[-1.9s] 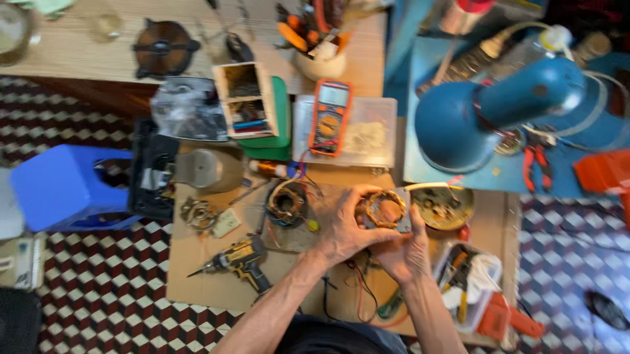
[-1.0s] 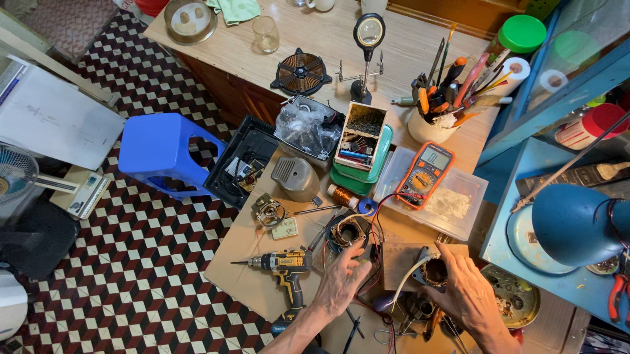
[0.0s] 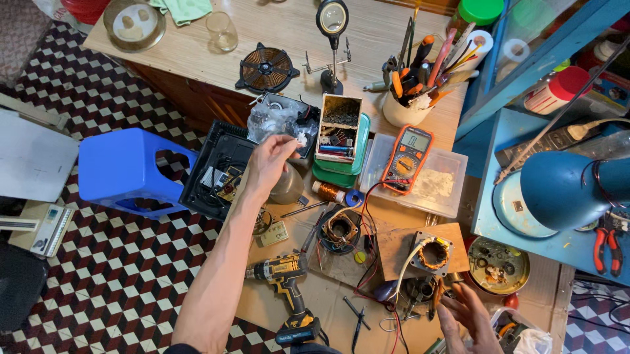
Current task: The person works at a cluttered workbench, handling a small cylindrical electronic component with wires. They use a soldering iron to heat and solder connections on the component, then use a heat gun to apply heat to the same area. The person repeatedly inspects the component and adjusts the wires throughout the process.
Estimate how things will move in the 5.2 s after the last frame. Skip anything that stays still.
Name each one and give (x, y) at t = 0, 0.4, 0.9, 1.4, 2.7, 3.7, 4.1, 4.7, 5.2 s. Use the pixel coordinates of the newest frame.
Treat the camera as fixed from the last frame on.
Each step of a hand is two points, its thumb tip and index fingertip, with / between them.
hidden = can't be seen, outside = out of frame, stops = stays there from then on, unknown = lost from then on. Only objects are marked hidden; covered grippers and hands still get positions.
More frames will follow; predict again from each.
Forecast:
square motor stator with bright copper windings: (432, 255) (432, 255) (432, 255) (432, 255) (430, 246) (435, 250) (433, 244) (495, 287) outside
small white wad: (300, 141) (408, 265) (457, 299) (419, 256) (413, 248) (429, 243) (426, 239) hidden hidden
left hand: (293, 143)/(293, 142) (390, 269)/(394, 263) (430, 314)/(422, 289) (416, 266)/(415, 253) (402, 246)/(401, 243) (418, 222)/(417, 194) (444, 267)/(427, 210) (498, 316)/(499, 247) outside
right hand: (443, 308)/(468, 286) (428, 269)/(401, 250) (478, 307)/(455, 282) (470, 306)/(457, 282) (420, 257)/(421, 252) (474, 263)/(473, 252) (456, 310)/(461, 298) outside/(526, 348) outside

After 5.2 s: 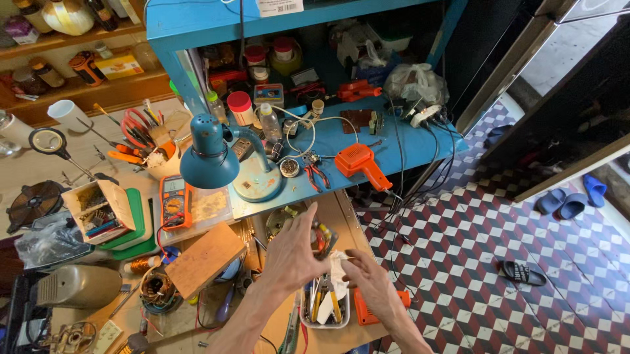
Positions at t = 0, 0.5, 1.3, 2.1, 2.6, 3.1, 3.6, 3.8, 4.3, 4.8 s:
square motor stator with bright copper windings: (321, 239) (350, 122) (332, 127) (331, 114) stops
motor stator with dark copper windings: (159, 288) (159, 288) (159, 288) (159, 288) (159, 288) (159, 288) (159, 288) (159, 288) (159, 288) (172, 265)
left hand: (325, 263)/(310, 205) (355, 140)/(344, 105) (340, 137)/(326, 110) (310, 228)/(319, 226) (225, 335)/(252, 302) outside outside outside/(191, 351) (179, 289)/(149, 285) (195, 273)/(164, 255)
right hand: (348, 262)/(348, 255) (386, 267)/(386, 266) (403, 244)/(404, 246) (352, 248)/(344, 221) (276, 287)/(270, 289) outside (237, 320)/(241, 319) (240, 304)/(247, 301) (250, 300)/(259, 297) (265, 344)/(273, 338)

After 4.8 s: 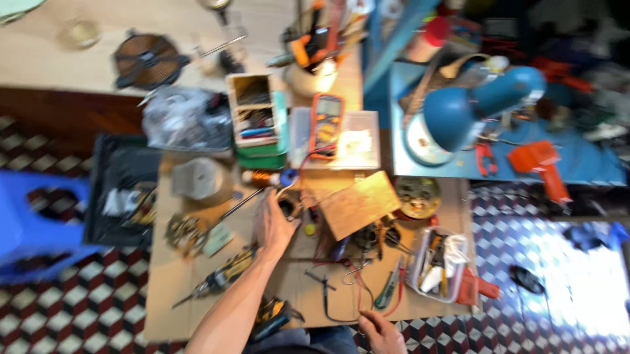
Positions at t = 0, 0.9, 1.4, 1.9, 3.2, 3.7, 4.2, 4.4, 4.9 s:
motor stator with dark copper windings: (286, 206) (474, 176) (626, 151) outside (574, 114) (579, 115) (563, 127) (560, 125) (557, 123)
green circuit board with metal ports: (597, 125) (597, 125) (597, 125) (598, 125) (586, 145) (580, 153) stops
flat brown circuit board: (562, 112) (562, 112) (562, 112) (562, 112) (562, 112) (562, 112) (553, 112) (549, 113) (533, 115)
left hand: (301, 220)/(275, 189) (382, 234)/(352, 201) (612, 175)/(611, 121) outside/(622, 60) (587, 130)/(562, 105) (595, 132)/(565, 109) (568, 144)/(555, 108) (565, 140)/(554, 107) (561, 138)/(558, 100)
right hand: (361, 317)/(362, 310) (410, 277)/(405, 271) (582, 222)/(568, 217) (575, 131)/(595, 128) (584, 152)/(594, 148) (564, 150)/(573, 147) (568, 158)/(566, 157) (571, 157)/(564, 162) (587, 157)/(584, 153)

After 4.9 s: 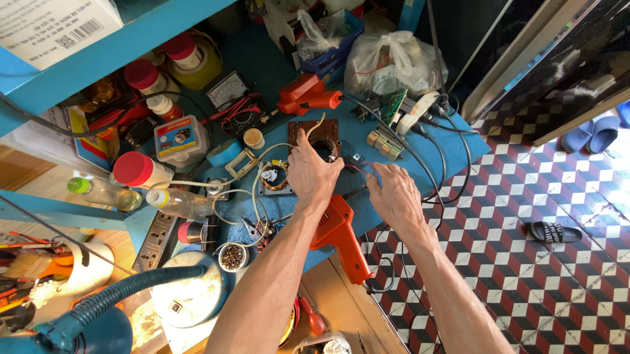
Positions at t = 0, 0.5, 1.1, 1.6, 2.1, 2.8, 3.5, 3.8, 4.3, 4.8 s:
motor stator with dark copper windings: (323, 150) (314, 168) stops
orange soldering gun: (335, 225) (335, 225) (314, 233) (319, 228) stops
red-handled pliers: (278, 258) (278, 258) (278, 258) (278, 258) (277, 245) outside outside stops
small electronic component with wires: hidden hidden (226, 279) (226, 279) (226, 279) (226, 279) (226, 279) (226, 279) (258, 245) (243, 263)
left hand: (341, 162)/(300, 129) (317, 288)/(318, 266) outside outside outside outside outside outside outside outside
right hand: (371, 177)/(373, 165) (348, 273)/(367, 233) (320, 262)/(342, 237) (264, 301)/(263, 281) (258, 288)/(264, 267) outside (237, 321)/(240, 313) outside (273, 254)/(278, 236) (265, 286)/(264, 274)

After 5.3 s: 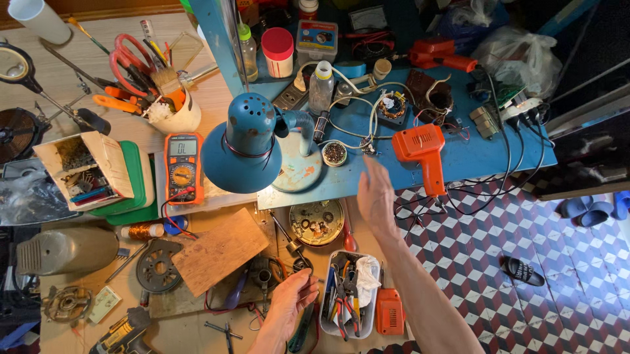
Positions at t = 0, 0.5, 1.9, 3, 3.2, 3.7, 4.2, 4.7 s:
small electronic component with wires: (368, 145) (373, 149) (263, 256) (235, 244) (234, 233) (241, 216) stops
left hand: (303, 276)/(308, 272) (299, 277)/(305, 272) (235, 258)/(220, 228) (228, 257)/(228, 230) (232, 243)/(224, 216) (238, 223)/(224, 196) (240, 215)/(225, 194) (240, 214)/(225, 193)
right hand: (364, 174)/(369, 155) (367, 155)/(375, 144) (280, 250)/(272, 249) (262, 226)/(254, 229) (262, 219)/(254, 218) (267, 211)/(256, 209) (263, 213)/(251, 211) (264, 212)/(251, 213)

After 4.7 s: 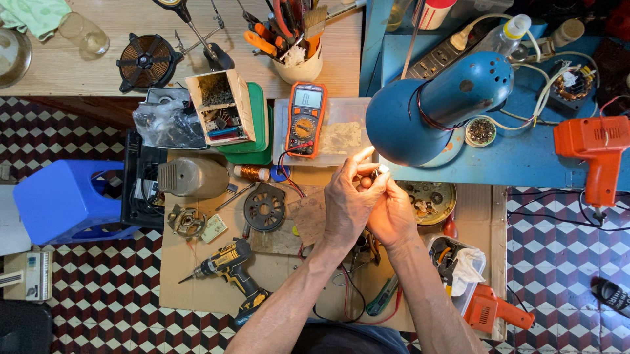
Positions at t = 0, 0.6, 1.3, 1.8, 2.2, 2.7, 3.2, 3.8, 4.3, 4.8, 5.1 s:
left hand: (386, 175)/(371, 149) (366, 168)/(366, 153) (357, 168)/(360, 158) (361, 171)/(365, 160) (362, 173)/(367, 160) (367, 175)/(365, 161) (362, 175)/(368, 169) (363, 174)/(370, 175) (366, 175)/(379, 173) (369, 169)/(382, 172) (372, 169)/(383, 174)
right hand: (388, 172)/(375, 170) (401, 171)/(380, 169) (387, 182)/(377, 171) (386, 178)/(381, 167) (391, 175)/(386, 166) (388, 178)/(386, 168) (381, 184)/(384, 168) (380, 182)/(387, 171) (380, 185)/(386, 181) (383, 184)/(389, 178) (384, 182)/(390, 177)

